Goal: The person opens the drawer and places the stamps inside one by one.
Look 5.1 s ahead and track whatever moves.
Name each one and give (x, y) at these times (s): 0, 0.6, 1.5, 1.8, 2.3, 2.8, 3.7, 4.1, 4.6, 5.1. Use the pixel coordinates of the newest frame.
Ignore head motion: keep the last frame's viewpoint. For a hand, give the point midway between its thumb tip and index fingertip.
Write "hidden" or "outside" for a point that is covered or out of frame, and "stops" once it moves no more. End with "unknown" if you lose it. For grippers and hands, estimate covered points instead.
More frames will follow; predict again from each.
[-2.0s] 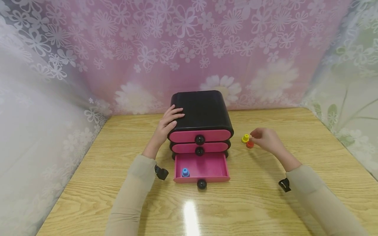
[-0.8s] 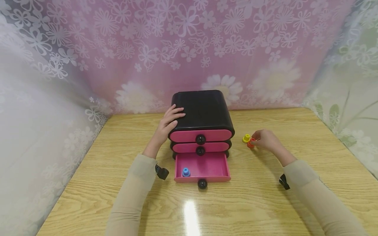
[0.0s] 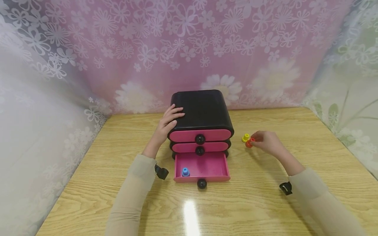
red stamp: (250, 142) (241, 150) (210, 164) (204, 167) (201, 170) stops
right hand: (254, 141) (247, 149) (214, 164) (207, 167) (204, 170) (204, 171) (216, 163) (229, 156) (244, 146) (250, 138)

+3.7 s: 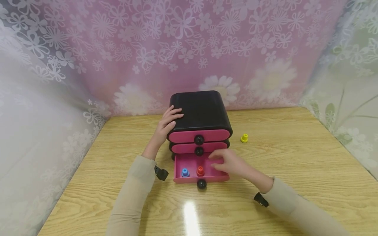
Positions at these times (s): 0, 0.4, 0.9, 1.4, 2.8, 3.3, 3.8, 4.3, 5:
yellow stamp: (245, 138) (245, 138) (245, 138) (245, 138) (244, 138) (244, 142) (236, 151) (219, 161) (213, 168)
right hand: (215, 163) (227, 156) (243, 146) (248, 138) (249, 136) (249, 141) (241, 151) (224, 160) (218, 168)

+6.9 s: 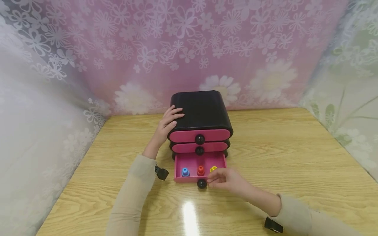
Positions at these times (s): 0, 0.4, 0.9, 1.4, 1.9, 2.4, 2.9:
pink drawer with black knob: (201, 169) (201, 169) (201, 168) (201, 167) (201, 165) (200, 161) hidden
right hand: (213, 182) (213, 193) (209, 189) (208, 186) (207, 182) (207, 172) unknown

